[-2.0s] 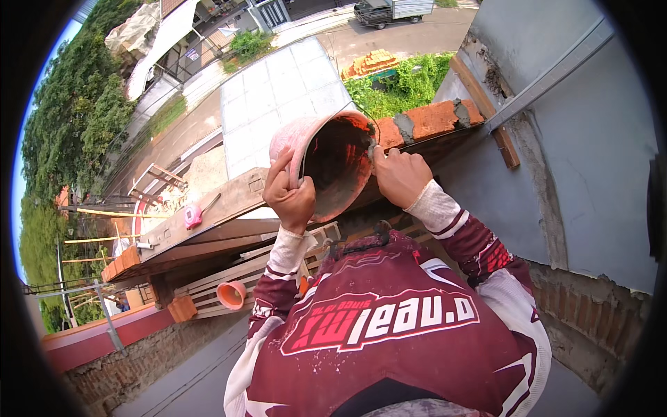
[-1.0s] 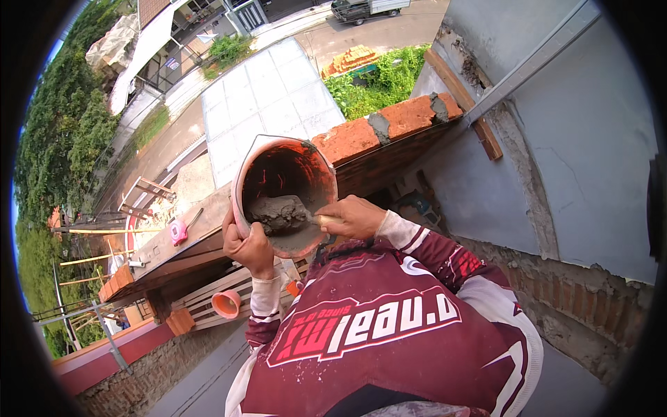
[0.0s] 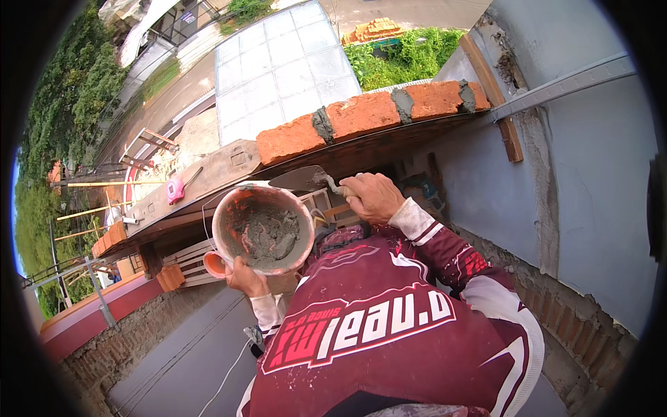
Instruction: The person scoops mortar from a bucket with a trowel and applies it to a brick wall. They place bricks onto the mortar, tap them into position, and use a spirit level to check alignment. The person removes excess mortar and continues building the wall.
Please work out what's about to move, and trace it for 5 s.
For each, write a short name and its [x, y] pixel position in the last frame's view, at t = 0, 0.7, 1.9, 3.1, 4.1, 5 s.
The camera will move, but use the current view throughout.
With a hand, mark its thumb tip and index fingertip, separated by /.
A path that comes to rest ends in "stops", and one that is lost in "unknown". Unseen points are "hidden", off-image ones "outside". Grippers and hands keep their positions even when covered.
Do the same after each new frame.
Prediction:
pinkish-orange mortar bucket: [264, 228] [230, 251] [241, 257] [242, 253] [228, 262] [231, 258]
wooden-handled trowel: [318, 179] [378, 145] [366, 183] [342, 189] [398, 193] [404, 181]
left hand: [243, 259]/[224, 252] [226, 269]/[228, 270] [238, 270]/[242, 273] [238, 271]/[241, 273] [223, 278]/[226, 277] [227, 275]/[231, 276]
right hand: [351, 199]/[346, 185] [366, 147]/[369, 148] [358, 177]/[355, 178] [338, 169]/[339, 169] [406, 178]/[398, 178] [408, 162]/[402, 163]

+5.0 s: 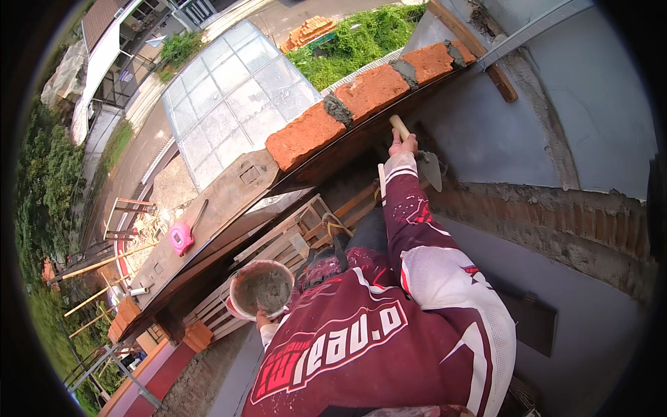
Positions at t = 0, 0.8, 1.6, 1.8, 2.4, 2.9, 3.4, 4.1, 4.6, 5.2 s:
pinkish-orange mortar bucket: [261, 290] [265, 291] [319, 315] [353, 322] [395, 315] [371, 318] [375, 321] [350, 316] [335, 319] [342, 318]
wooden-handled trowel: [417, 151] [418, 144] [325, 38] [326, 51] [322, 34] [317, 41] [313, 48] [380, 167] [341, 201] [344, 208]
left hand: [263, 309]/[267, 309] [266, 311]/[269, 309] [334, 335]/[333, 333] [370, 337]/[371, 334] [411, 327]/[413, 320] [391, 330]/[390, 327] [394, 332]/[394, 328] [365, 326]/[366, 322] [351, 336]/[352, 331] [357, 336]/[357, 331]
right hand: [416, 132]/[408, 135] [414, 127]/[408, 130] [326, 55]/[334, 48] [325, 67]/[330, 68] [321, 60]/[325, 57] [317, 61]/[323, 57] [318, 66]/[322, 61] [399, 152]/[388, 152] [349, 183]/[338, 187] [359, 196]/[351, 196]

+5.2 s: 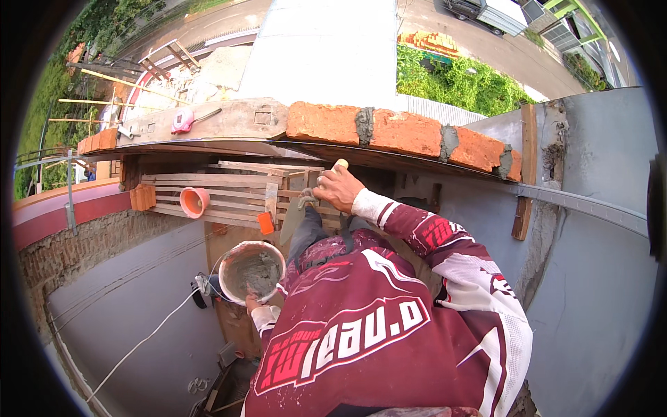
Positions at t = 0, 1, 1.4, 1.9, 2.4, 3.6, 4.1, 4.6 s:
pinkish-orange mortar bucket: [252, 272] [244, 226] [257, 212] [257, 206] [250, 208] [269, 205] [252, 223] [249, 284]
wooden-handled trowel: [307, 196] [286, 199] [292, 221] [290, 172] [280, 195] [302, 205] [279, 229] [243, 233]
left hand: [252, 294]/[255, 292] [223, 249]/[225, 252] [239, 231]/[238, 241] [243, 222]/[241, 238] [230, 232]/[230, 240] [245, 227]/[242, 239] [237, 252]/[225, 245] [249, 314]/[243, 311]
right hand: [325, 196]/[320, 191] [309, 216]/[311, 204] [294, 225]/[301, 218] [310, 186]/[310, 173] [307, 207]/[301, 192] [319, 214]/[327, 209] [301, 230]/[310, 227] [272, 235]/[266, 227]

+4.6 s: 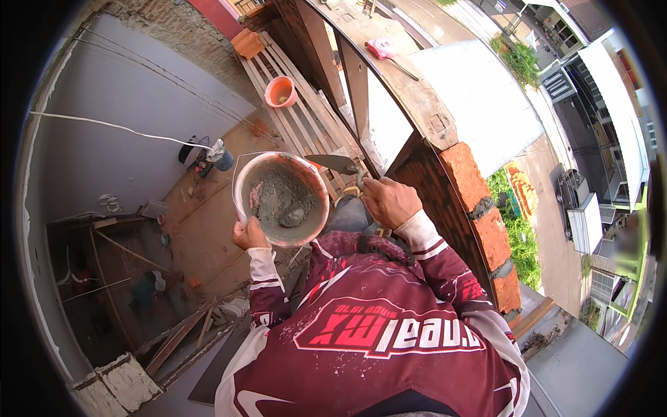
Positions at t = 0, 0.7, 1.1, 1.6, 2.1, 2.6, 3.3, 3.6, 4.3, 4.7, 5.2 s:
pinkish-orange mortar bucket: [281, 199] [271, 230] [247, 201] [237, 167] [228, 117] [208, 58] outside outside outside outside [224, 10]
wooden-handled trowel: [351, 169] [388, 145] [340, 91] [328, 81] [307, 72] [288, 35] outside outside outside outside outside
left hand: [254, 218]/[250, 211] [258, 243]/[262, 249] [244, 211]/[253, 216] [227, 180]/[229, 186] [214, 129]/[213, 132] [193, 68]/[191, 73] [221, 4]/[219, 5] outside outside [225, 3]/[222, 4] [210, 14]/[210, 15]
right hand: [371, 197]/[372, 187] [397, 163]/[401, 155] [349, 104]/[355, 98] [334, 89]/[341, 86] [311, 74]/[320, 76] [291, 37]/[301, 36] outside outside outside outside outside

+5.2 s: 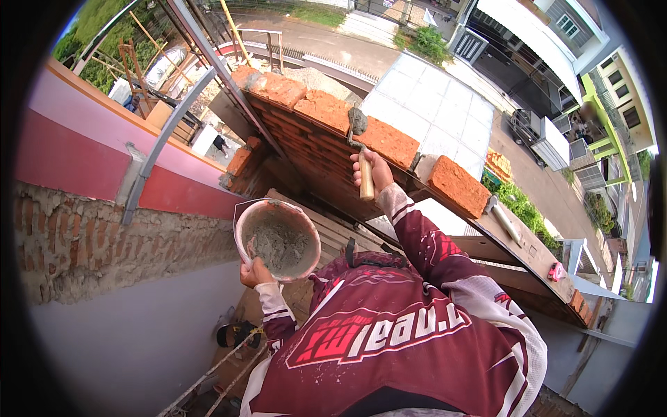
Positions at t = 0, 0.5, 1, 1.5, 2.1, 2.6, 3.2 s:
wooden-handled trowel: [360, 148] [366, 150] [360, 148] [355, 144] [360, 146] [359, 144] [391, 118]
left hand: [255, 258]/[256, 260] [247, 258]/[248, 265] [252, 257]/[251, 260] [249, 257]/[248, 255] [255, 253]/[255, 258] [256, 252]/[257, 256] [264, 246]/[261, 244]
right hand: [365, 152]/[353, 158] [375, 150]/[360, 158] [370, 148]/[356, 156] [362, 142]/[348, 150] [370, 148]/[356, 157] [367, 145]/[355, 155] [396, 127]/[405, 129]

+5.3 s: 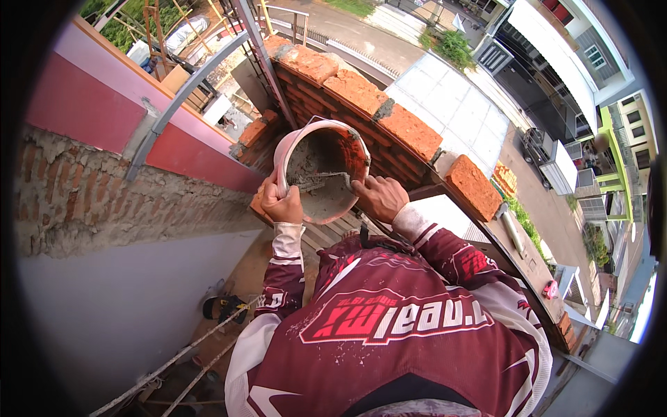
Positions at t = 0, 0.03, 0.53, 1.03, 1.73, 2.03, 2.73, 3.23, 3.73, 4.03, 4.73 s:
pinkish-orange mortar bucket: [322, 171] [320, 172] [327, 174] [322, 171] [312, 173] [305, 179] [255, 230] [261, 250] [238, 222] [239, 197] [241, 181]
wooden-handled trowel: [344, 177] [344, 179] [340, 196] [344, 189] [349, 176] [322, 203] [325, 117] [322, 82] [330, 93] stops
left hand: [289, 186]/[285, 177] [291, 187]/[286, 181] [293, 187]/[290, 192] [296, 183]/[292, 190] [290, 184]/[286, 189] [274, 190]/[272, 192] [236, 248]/[235, 247] [244, 272]/[244, 275] [220, 242]/[221, 243] [217, 220]/[216, 220] [220, 195]/[218, 190]
right hand: [360, 198]/[359, 188] [363, 195]/[362, 185] [357, 208]/[357, 202] [359, 199]/[367, 197] [360, 188]/[371, 189] [340, 202]/[346, 211] [335, 139]/[345, 141] [321, 87]/[315, 92] [330, 95]/[321, 101] stops

